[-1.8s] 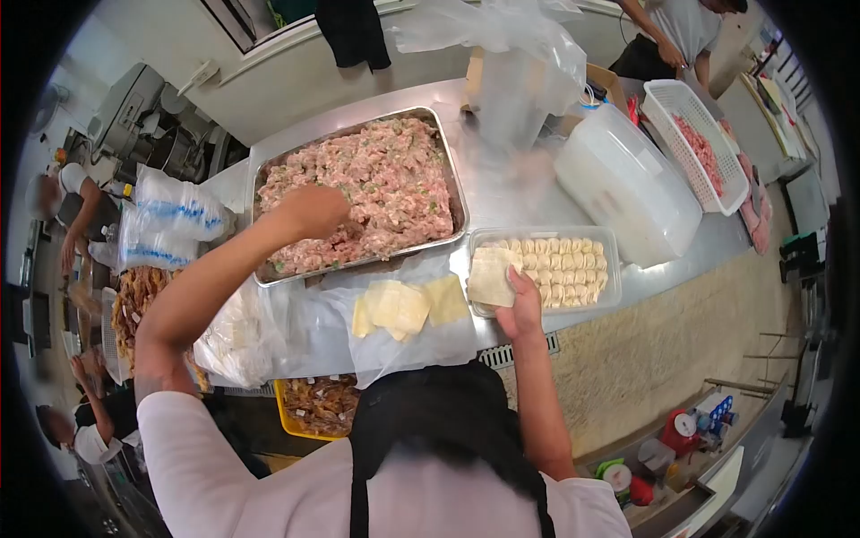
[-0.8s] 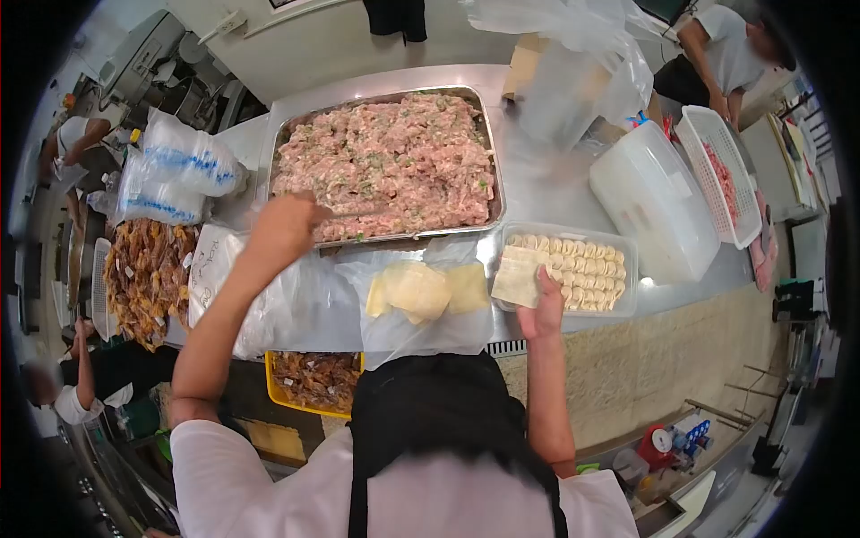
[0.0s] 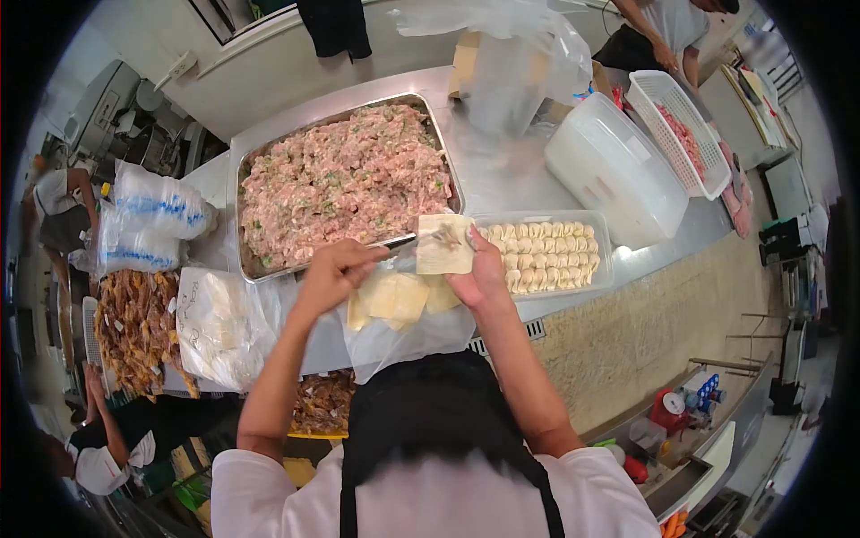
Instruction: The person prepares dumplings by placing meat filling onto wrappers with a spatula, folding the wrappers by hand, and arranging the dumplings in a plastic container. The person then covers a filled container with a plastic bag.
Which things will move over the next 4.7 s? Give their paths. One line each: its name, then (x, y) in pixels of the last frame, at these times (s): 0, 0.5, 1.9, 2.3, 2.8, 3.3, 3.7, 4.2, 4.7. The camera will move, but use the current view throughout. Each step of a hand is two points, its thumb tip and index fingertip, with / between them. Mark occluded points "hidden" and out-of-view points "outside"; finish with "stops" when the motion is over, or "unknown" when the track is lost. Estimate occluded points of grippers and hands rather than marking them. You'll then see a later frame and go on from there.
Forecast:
metal spatula: (398, 243) (367, 255) (401, 254) (412, 258) (377, 248) (380, 257) (371, 264) (342, 259) (319, 255)
dumpling wrapper: (445, 243) (465, 244) (445, 224) (451, 225) (549, 261) (597, 267) (592, 268) hidden hidden
left hand: (370, 267)/(383, 253) (338, 288)/(358, 265) (374, 279)/(390, 264) (383, 282)/(398, 268) (344, 286)/(357, 266) (342, 295)/(353, 275) (333, 303)/(343, 280) (302, 272)/(305, 265) (302, 274)/(303, 269)
right hand: (472, 222)/(444, 216) (486, 232)/(464, 222) (463, 216)/(441, 205) (469, 235)/(449, 211) (537, 253)/(534, 248) (597, 271)/(600, 260) (603, 265)/(602, 262) (564, 205)/(579, 193) (631, 20)/(631, 15)

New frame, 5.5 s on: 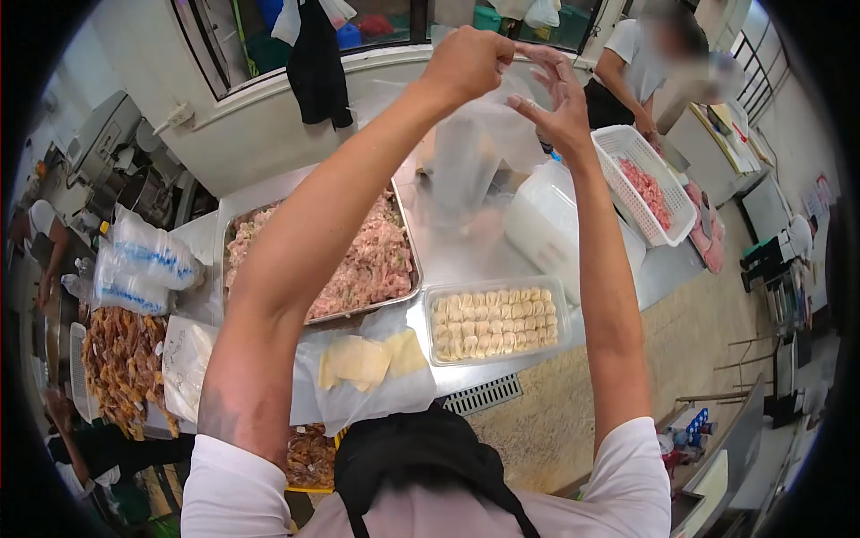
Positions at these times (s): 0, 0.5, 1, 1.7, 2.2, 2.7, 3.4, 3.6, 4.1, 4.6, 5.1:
clear plastic bag: (508, 101) (520, 41) (374, 25) (476, 245) (519, 345) (518, 369) (535, 329) (511, 334) (532, 326) (514, 351) (495, 394)
left hand: (493, 69)/(505, 55) outside unknown
right hand: (509, 93)/(526, 50) (461, 96)/(461, 102) (490, 109)/(483, 85) (519, 239)/(517, 246) (544, 326)/(529, 329) (576, 353)/(574, 347) (574, 325)/(572, 319) (505, 348)/(508, 345) (554, 345)/(550, 348) (570, 337)/(575, 331) (602, 398)/(602, 395)

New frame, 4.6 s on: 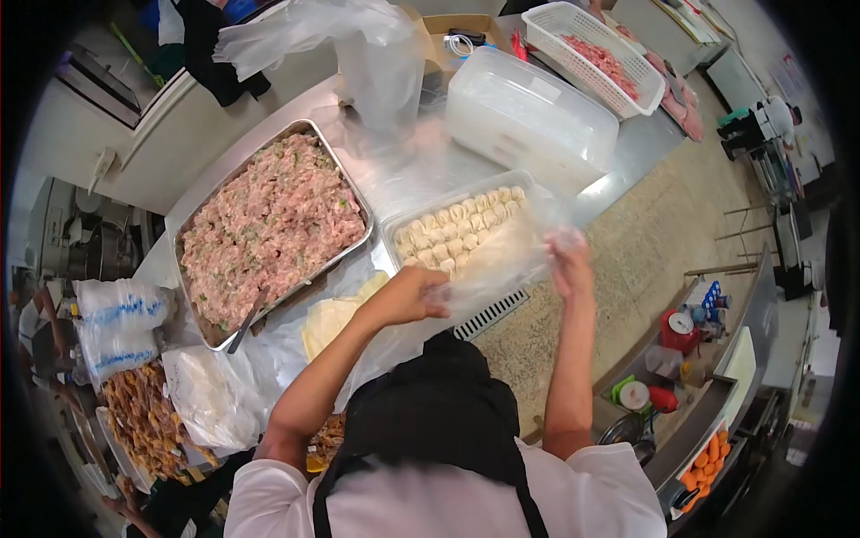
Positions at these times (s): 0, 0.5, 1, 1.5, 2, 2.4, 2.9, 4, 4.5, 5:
clear plastic bag: (494, 266) (489, 324) (543, 335) (570, 325) (526, 289) (475, 238) (467, 239) (464, 238) (475, 237) (467, 237)
left hand: (444, 313)/(440, 297) (390, 343)/(384, 323) (451, 304)/(459, 292) (494, 284)/(494, 277) (431, 273)/(431, 286) (373, 262)/(376, 280) (381, 269)/(353, 255) (448, 259)/(424, 229) (435, 269)/(416, 232) (438, 270)/(437, 236)
right hand: (555, 235)/(559, 226) (610, 296)/(610, 293) (634, 294)/(623, 299) (652, 302)/(646, 304) (647, 257)/(645, 258) (577, 186)/(584, 190) (458, 251)/(444, 231) (464, 265)/(443, 236) (532, 203)/(531, 184) (511, 231)/(505, 210)

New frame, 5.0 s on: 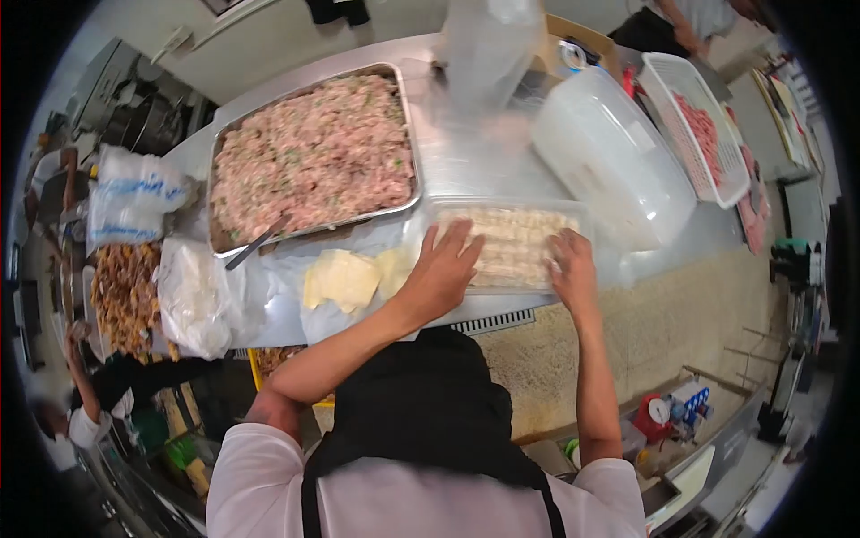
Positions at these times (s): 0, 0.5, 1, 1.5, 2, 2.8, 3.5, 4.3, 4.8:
metal spatula: (257, 242) (257, 242) (257, 242) (257, 242) (254, 246) (263, 223) (301, 226) (325, 248) (283, 235)
yellow dumpling wrapper: hidden (349, 276) (546, 222) (578, 247) stops
dumpling wrapper: hidden hidden (350, 281) (350, 281) (333, 273) (327, 278) (383, 269) (368, 222) (401, 223)
left hand: (466, 271)/(480, 238) (327, 283)/(325, 277) (532, 261)/(536, 246) (325, 246)/(326, 232) (219, 260)/(215, 251) (219, 241)/(224, 234) (262, 249)/(266, 236) (278, 273)/(284, 263) (243, 247)/(256, 229)
right hand: (552, 261)/(555, 238) (557, 261)/(561, 240) (618, 265)/(619, 254) (546, 288)/(548, 278) (336, 289)/(337, 284) (335, 277)/(342, 273) (391, 258)/(378, 246) (384, 208)/(360, 197) (417, 209)/(397, 195)

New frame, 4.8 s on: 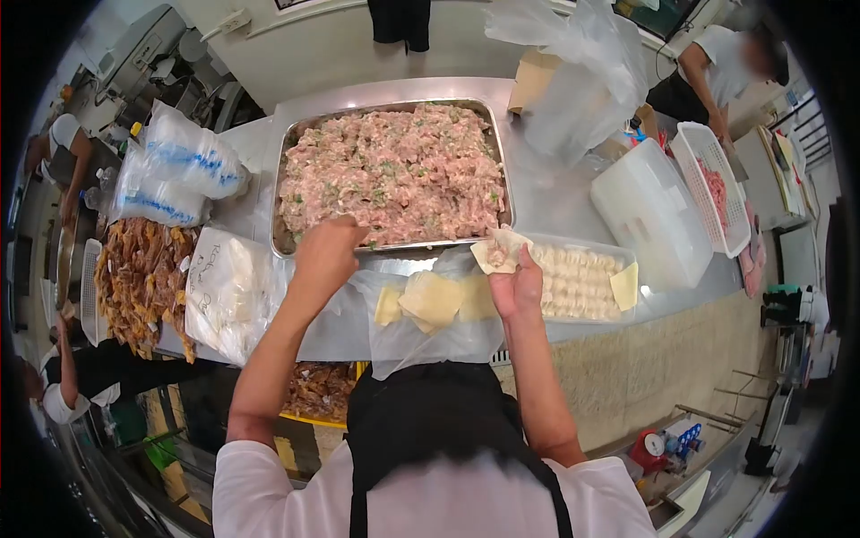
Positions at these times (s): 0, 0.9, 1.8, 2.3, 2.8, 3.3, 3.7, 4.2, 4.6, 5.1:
metal spatula: (372, 246) (436, 261) (407, 248) (402, 256) (369, 264) (366, 260) (356, 254) (374, 233) (400, 237) (428, 260)
dumpling wrapper: (501, 252) (494, 245) (583, 264) (529, 252) (527, 261) (526, 254) stops
dumpling wrapper: (431, 299) (431, 299) (431, 299) (431, 299) (431, 299) (431, 299) (420, 290) (463, 277) (478, 278) (473, 244)
left hand: (344, 251)/(360, 235) (403, 283)/(413, 277) (362, 288)/(374, 268) (364, 302)/(372, 279) (342, 303)/(347, 280) (342, 294)/(343, 271) (334, 286)/(342, 272) (349, 247)/(355, 240) (377, 237)/(379, 239) (397, 279)/(411, 265)
right hand: (525, 241)/(503, 226) (517, 235)/(495, 222) (575, 248)/(570, 257) (529, 252)/(544, 243) (521, 266)/(532, 258) (525, 289)/(527, 277) (419, 309)/(421, 299) (484, 260)/(462, 258) (494, 266)/(477, 257) (492, 235)/(468, 222)

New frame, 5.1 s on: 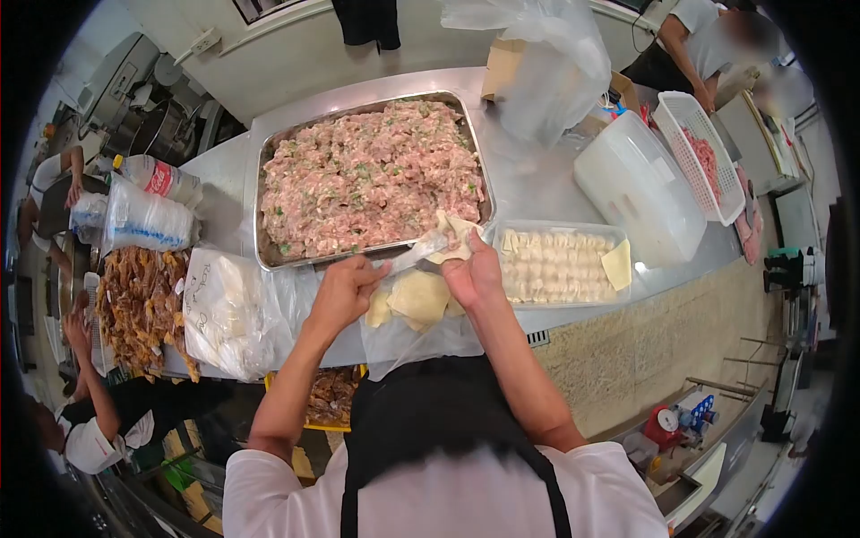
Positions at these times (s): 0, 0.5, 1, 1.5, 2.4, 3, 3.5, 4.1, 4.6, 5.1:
metal spatula: (407, 258) (352, 253) (383, 244) (411, 263) (375, 237) (370, 254) (339, 269) (331, 258) (356, 242) (367, 238)
dumpling wrapper: (453, 238) (473, 239) (476, 245) (465, 236) (555, 242) (528, 238) (522, 242) stops
left hand: (378, 281)/(390, 265) (321, 264)/(342, 245) (349, 250)/(363, 241) (375, 290)/(389, 275) (338, 286)/(347, 260) (338, 300)/(345, 276) (325, 303)/(327, 278) (306, 275)/(313, 268) (328, 254)/(345, 240) (339, 247)/(351, 239)
right hand: (471, 227)/(445, 216) (496, 228)/(475, 216) (499, 233)/(477, 220) (488, 225)/(471, 213) (545, 230)/(543, 240) (517, 245)/(533, 236) (405, 313)/(404, 302) (407, 308)/(408, 304) (416, 300)/(413, 297) (438, 285)/(438, 282)

